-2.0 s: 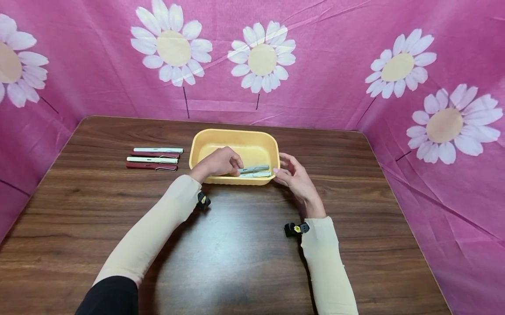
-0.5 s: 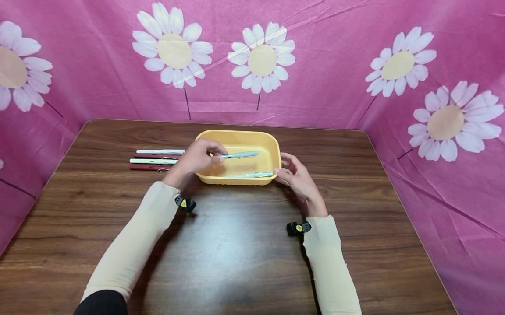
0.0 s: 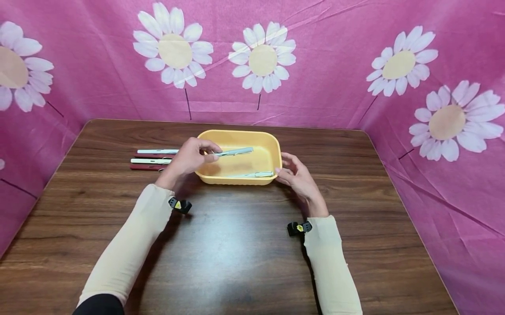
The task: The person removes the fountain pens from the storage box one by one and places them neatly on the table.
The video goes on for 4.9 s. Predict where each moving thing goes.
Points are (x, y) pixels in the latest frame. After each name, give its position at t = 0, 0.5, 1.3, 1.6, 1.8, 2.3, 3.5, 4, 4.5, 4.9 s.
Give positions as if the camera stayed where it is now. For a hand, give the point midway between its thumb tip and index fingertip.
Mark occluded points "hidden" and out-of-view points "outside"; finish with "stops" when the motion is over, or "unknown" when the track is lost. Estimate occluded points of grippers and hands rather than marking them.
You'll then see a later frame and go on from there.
gray-green fountain pen: (229, 153) (221, 150) (205, 147) (198, 150) (192, 150) (178, 151) (162, 161) (158, 168) (155, 172) (156, 173)
left hand: (223, 155) (215, 153) (198, 152) (191, 154) (186, 153) (172, 155) (154, 164) (149, 169) stops

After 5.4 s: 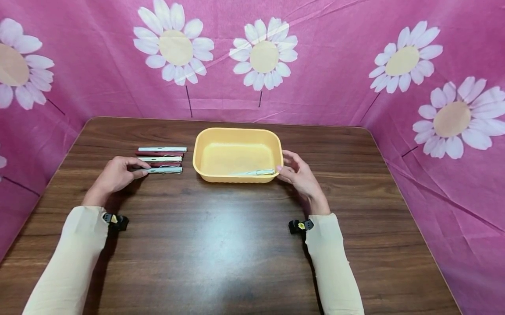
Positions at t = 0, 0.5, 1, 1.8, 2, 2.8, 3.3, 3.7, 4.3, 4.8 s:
left hand: (150, 171) (148, 168) (149, 161) (167, 154) (172, 153) (203, 148) (223, 146) (234, 150) (242, 153) (244, 159)

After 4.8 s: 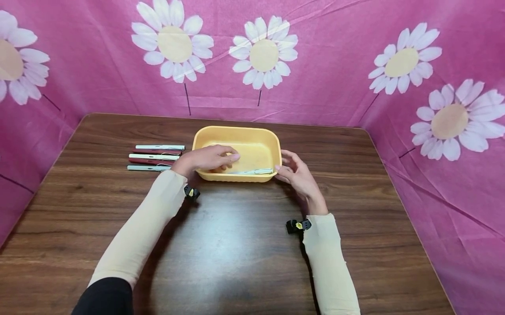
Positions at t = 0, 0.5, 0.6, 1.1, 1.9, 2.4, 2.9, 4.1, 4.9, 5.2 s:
yellow fountain pen: hidden hidden hidden hidden (247, 173) (248, 168) (246, 159) (237, 152) (227, 150) (222, 149)
left hand: (242, 158) (246, 169) (245, 171) (241, 176) (241, 173) (241, 167) (239, 160) (228, 153) (218, 150) (213, 149)

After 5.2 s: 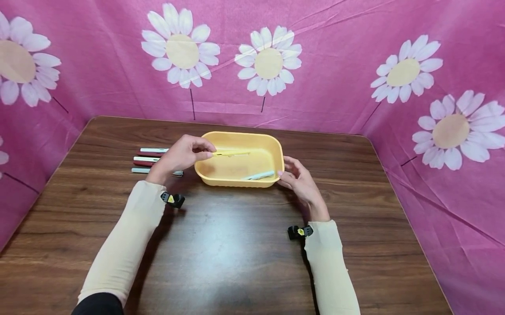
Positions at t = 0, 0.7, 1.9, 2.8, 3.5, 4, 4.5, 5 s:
yellow fountain pen: (226, 153) (214, 155) (187, 163) (172, 170) (160, 181) stops
left hand: (217, 153) (204, 155) (178, 162) (164, 169) (153, 177) stops

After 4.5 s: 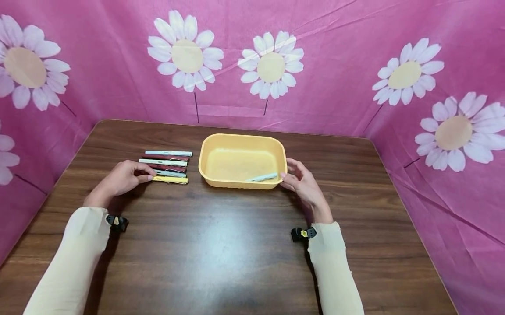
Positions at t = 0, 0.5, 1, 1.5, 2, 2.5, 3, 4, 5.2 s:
left hand: (156, 177) (157, 176) (153, 170) (161, 162) (175, 154) (191, 151) (211, 147) (239, 156) (252, 168)

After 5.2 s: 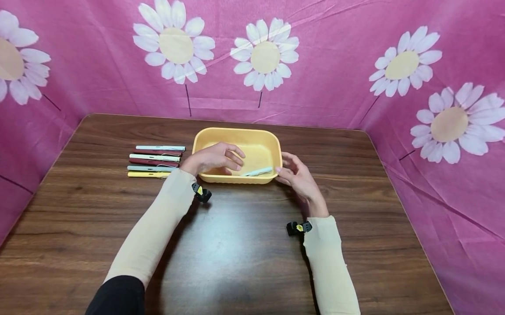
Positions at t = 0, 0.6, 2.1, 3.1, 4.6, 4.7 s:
pale mint fountain pen: (256, 172) (251, 174) (246, 161) (235, 151) (198, 148) (195, 148)
left hand: (247, 164) (247, 174) (241, 160) (231, 151) (192, 148) (189, 149)

